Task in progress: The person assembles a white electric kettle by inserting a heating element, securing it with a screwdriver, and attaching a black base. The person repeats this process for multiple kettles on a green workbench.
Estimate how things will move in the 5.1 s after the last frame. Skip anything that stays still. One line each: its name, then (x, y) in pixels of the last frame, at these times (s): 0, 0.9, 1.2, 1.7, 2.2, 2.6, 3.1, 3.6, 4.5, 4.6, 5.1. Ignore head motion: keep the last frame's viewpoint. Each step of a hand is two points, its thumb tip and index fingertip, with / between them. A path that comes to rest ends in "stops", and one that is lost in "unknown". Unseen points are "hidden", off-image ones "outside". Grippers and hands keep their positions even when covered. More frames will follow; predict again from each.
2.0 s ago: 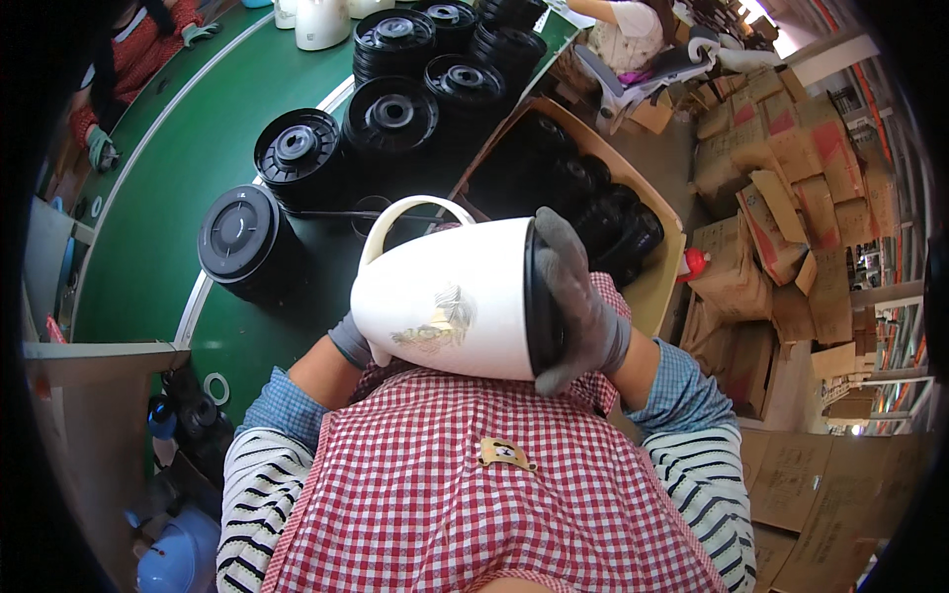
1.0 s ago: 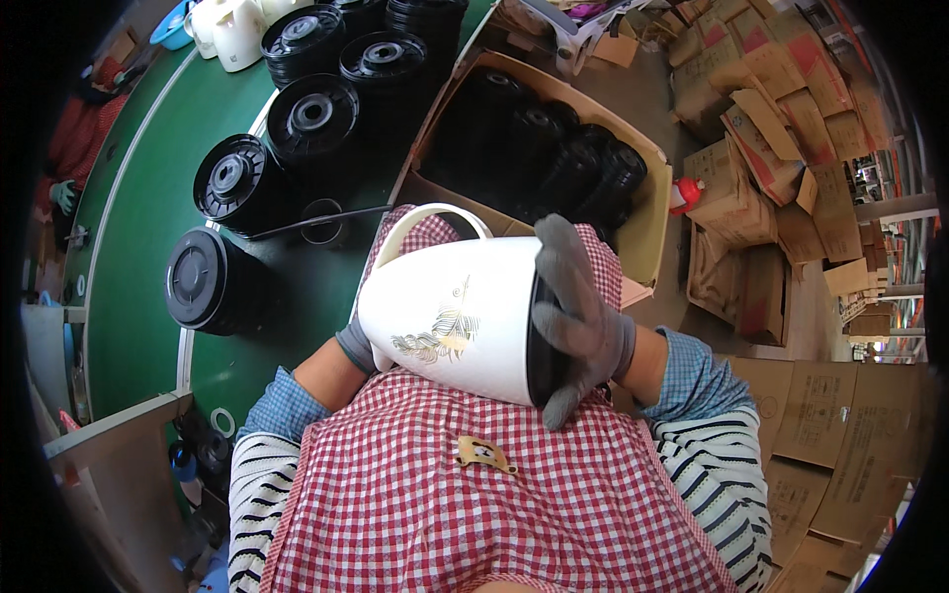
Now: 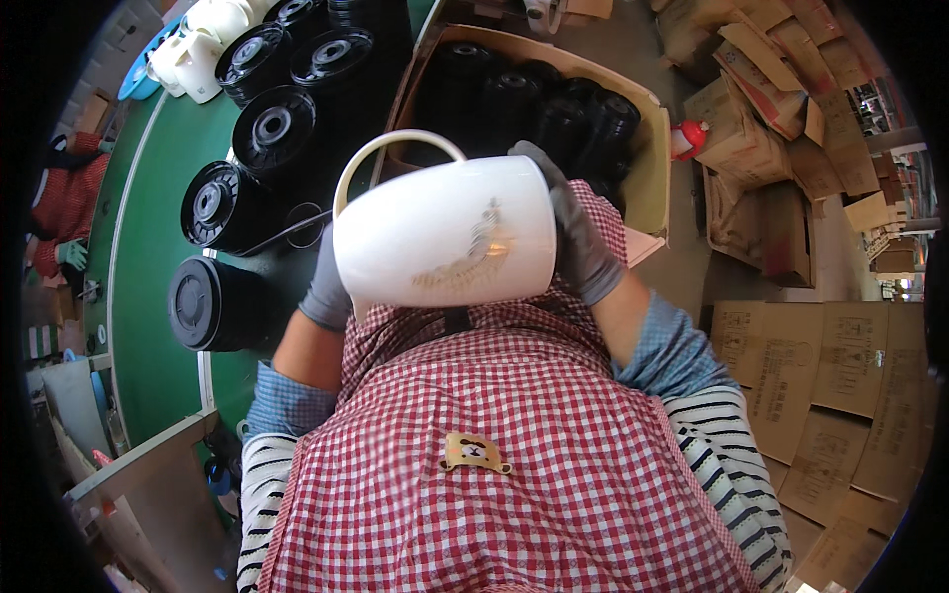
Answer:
white kettle body: (443, 233) (508, 248) (499, 251) (510, 251) (509, 251) (501, 248) (470, 285) (493, 267) (524, 249) stops
black round kettle base: hidden hidden hidden hidden hidden hidden hidden (511, 217) (545, 197) stops
metal ring wrench with rod handle: (304, 225) (304, 225) (304, 225) (304, 225) (304, 225) (304, 225) (304, 225) (304, 225) (516, 153) (537, 174) (535, 203)
left hand: (377, 217)/(388, 198) (487, 317)/(506, 256) (478, 318)/(496, 274) (486, 313)/(468, 214) (494, 313)/(514, 248) (489, 308)/(498, 249) (443, 229)/(446, 194) (471, 332)/(470, 302) (480, 124)/(500, 107) (512, 142)/(527, 127) (511, 164)/(524, 151)
right hand: (552, 198)/(529, 149) (525, 312)/(520, 270) (507, 307)/(513, 280) (521, 303)/(545, 185) (512, 304)/(517, 253) (514, 303)/(516, 251) (511, 221)/(499, 155) (541, 220)/(521, 186) (568, 153)/(546, 114) (585, 171)/(562, 142) (579, 217)/(577, 185)

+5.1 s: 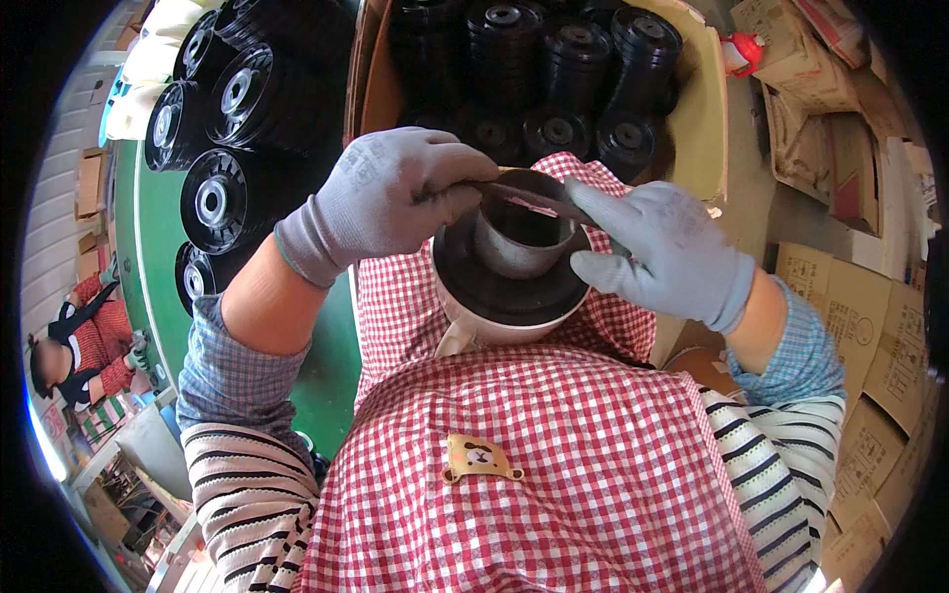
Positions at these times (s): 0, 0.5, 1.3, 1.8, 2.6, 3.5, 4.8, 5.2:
white kettle body: (507, 320) (507, 320) (507, 320) (507, 320) (507, 320) (507, 320) (291, 360) (261, 392)
black round kettle base: (512, 270) (487, 275) (500, 264) (488, 258) (442, 244) (483, 228) hidden hidden
metal ring wrench with rod handle: (523, 222) (525, 222) (527, 223) (502, 219) (481, 214) (514, 132) (298, 235) (256, 283)
left hand: (470, 193)/(487, 166) (533, 153)/(539, 148) (479, 177)/(474, 169) (498, 175)/(508, 169) (624, 326)/(638, 290) (367, 257)/(381, 222) (323, 410)/(314, 389) (301, 428)/(269, 395)
right hand: (574, 264)/(576, 197) (510, 371)/(434, 211) (592, 235)/(519, 192) (529, 329)/(477, 253) (577, 98)/(443, 136) (539, 88)/(542, 107) (311, 231)/(299, 202) (268, 356)/(233, 319)

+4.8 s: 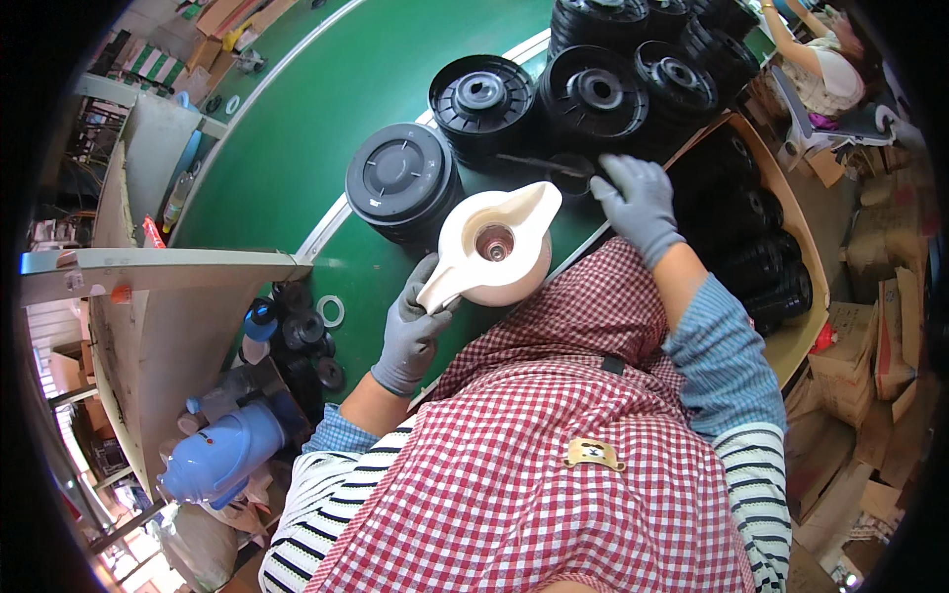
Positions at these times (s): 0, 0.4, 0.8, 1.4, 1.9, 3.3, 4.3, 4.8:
white kettle body: (495, 249) (490, 248) (497, 277) (490, 248) (494, 250) outside outside outside
white kettle body: hidden hidden hidden hidden hidden (186, 260) (186, 260) (163, 267)
left hand: (444, 313)/(449, 287) (428, 309)/(412, 245) (491, 234)/(479, 203) (433, 237)/(433, 213) (458, 308)/(444, 264) outside (294, 155)/(267, 166) (180, 247)/(159, 273)
right hand: (594, 189)/(602, 162) (529, 230)/(527, 165) (502, 230)/(511, 201) (523, 197)/(518, 152) (542, 194)/(546, 162) (594, 289)/(596, 265) (603, 287)/(601, 259) (610, 283)/(609, 264)

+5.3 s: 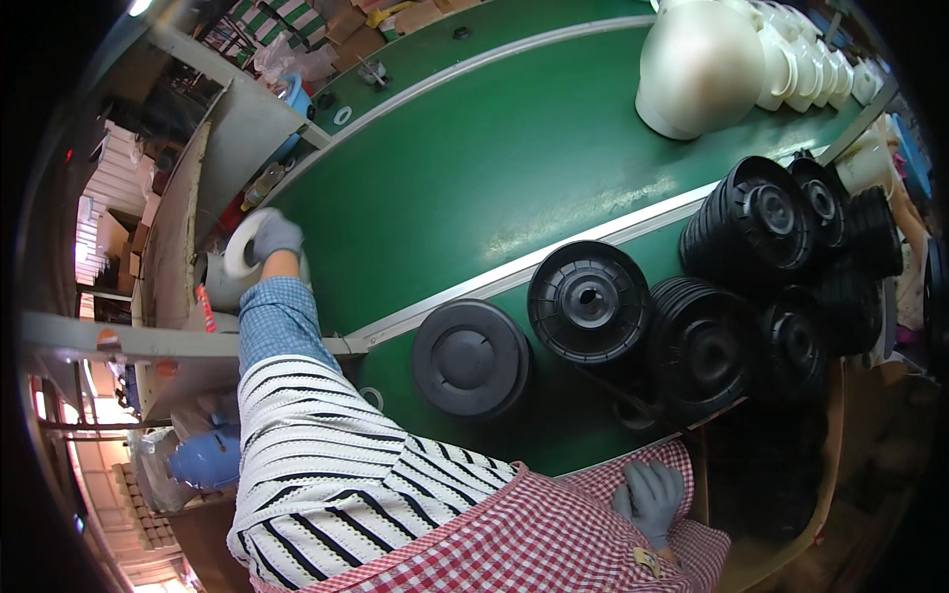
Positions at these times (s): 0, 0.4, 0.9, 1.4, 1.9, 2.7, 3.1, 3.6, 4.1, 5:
white kettle body: (255, 252) (320, 323) (644, 574) (608, 511) (448, 512) (383, 486) (496, 490) (547, 528) (581, 564) (587, 568)
black round kettle base: (470, 357) (470, 357) (470, 357) (470, 357) (470, 357) (478, 375) (538, 572) outside outside outside
left hand: (285, 231)/(278, 224) (463, 211)/(517, 159) (557, 585)/outside (576, 478)/(620, 470) (469, 424)/(520, 434) (380, 418)/(431, 422) (499, 446)/(545, 451) (560, 459)/(595, 476) (553, 483)/(581, 443) (611, 500)/(653, 510)
right hand: (623, 486)/(630, 470) (686, 514)/(709, 481) (692, 581)/(702, 539) outside/(669, 547) (568, 498)/(624, 434) (455, 427)/(488, 309) outside/(577, 545) outside/(626, 582) outside/(699, 556) outside

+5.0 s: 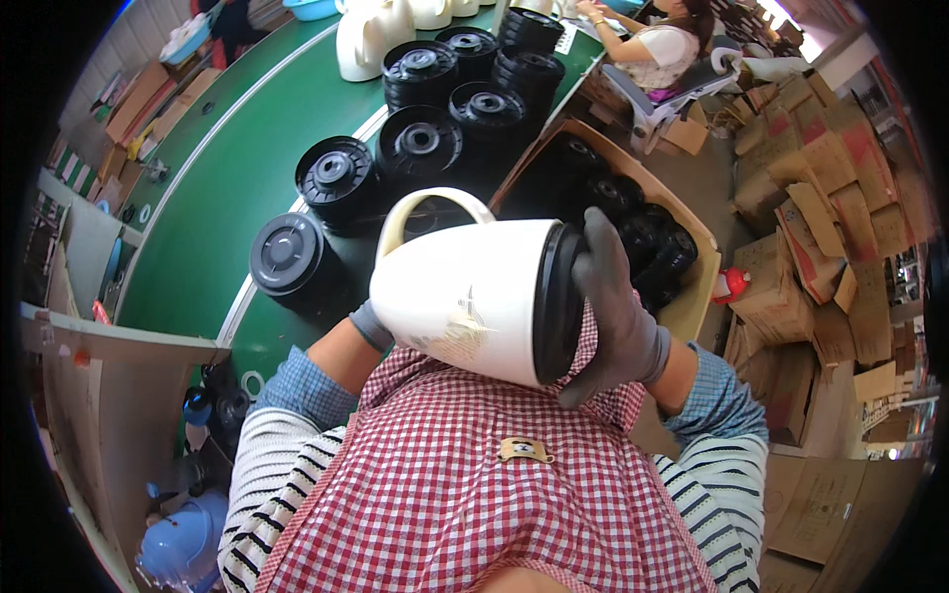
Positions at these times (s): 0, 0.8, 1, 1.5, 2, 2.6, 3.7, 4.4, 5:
white kettle body: (457, 299) (491, 298) (491, 278) (496, 298) (519, 306) (515, 298) (573, 320) (577, 322) (566, 313)
black round kettle base: (559, 302) (590, 303) (594, 285) (586, 318) (606, 331) (610, 325) hidden hidden hidden
left hand: (429, 253)/(471, 242) (445, 260)/(483, 244) (427, 260)/(459, 231) (446, 270)/(470, 243) (464, 273)/(492, 246) (450, 249)/(492, 250) (544, 360)/(572, 312) (537, 360)/(564, 299) (535, 268)/(545, 255)
right hand: (551, 394)/(568, 261) (574, 361)/(583, 235) (596, 302)/(588, 209) (570, 355)/(590, 247) (573, 388)/(598, 265) (566, 414)/(620, 283) (560, 373)/(584, 319) (576, 367)/(601, 285) (563, 362)/(574, 324)

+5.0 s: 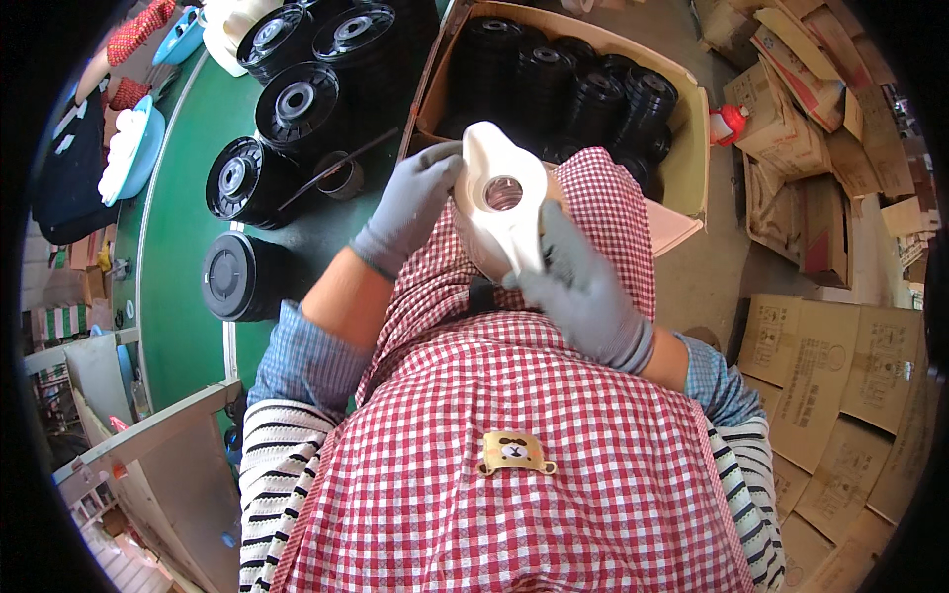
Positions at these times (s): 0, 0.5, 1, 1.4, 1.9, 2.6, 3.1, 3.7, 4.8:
metal ring wrench with rod handle: (338, 173) (338, 173) (338, 173) (338, 173) (338, 173) (338, 173) (338, 173) (455, 123) (551, 168)
white kettle body: (507, 208) (546, 219) (550, 225) (547, 244) (543, 213) (541, 189) (539, 229) (541, 214) (541, 214)
black round kettle base: hidden hidden hidden hidden hidden hidden (559, 198) (554, 167) (553, 171)
left hand: (464, 168)/(474, 149) (520, 195)/(516, 169) (541, 216)/(535, 171) (539, 212)/(531, 179) (449, 214)/(445, 227) (467, 232)/(492, 218) (409, 222)/(400, 189) (407, 131)/(412, 118) (545, 121)/(540, 124)
right hand: (528, 267)/(532, 215) (572, 180)/(573, 143) (550, 222)/(545, 159) (538, 220)/(552, 179) (582, 180)/(566, 170) (645, 201)/(626, 173) (574, 200)/(561, 172) (560, 111)/(544, 53) (603, 188)/(548, 139)

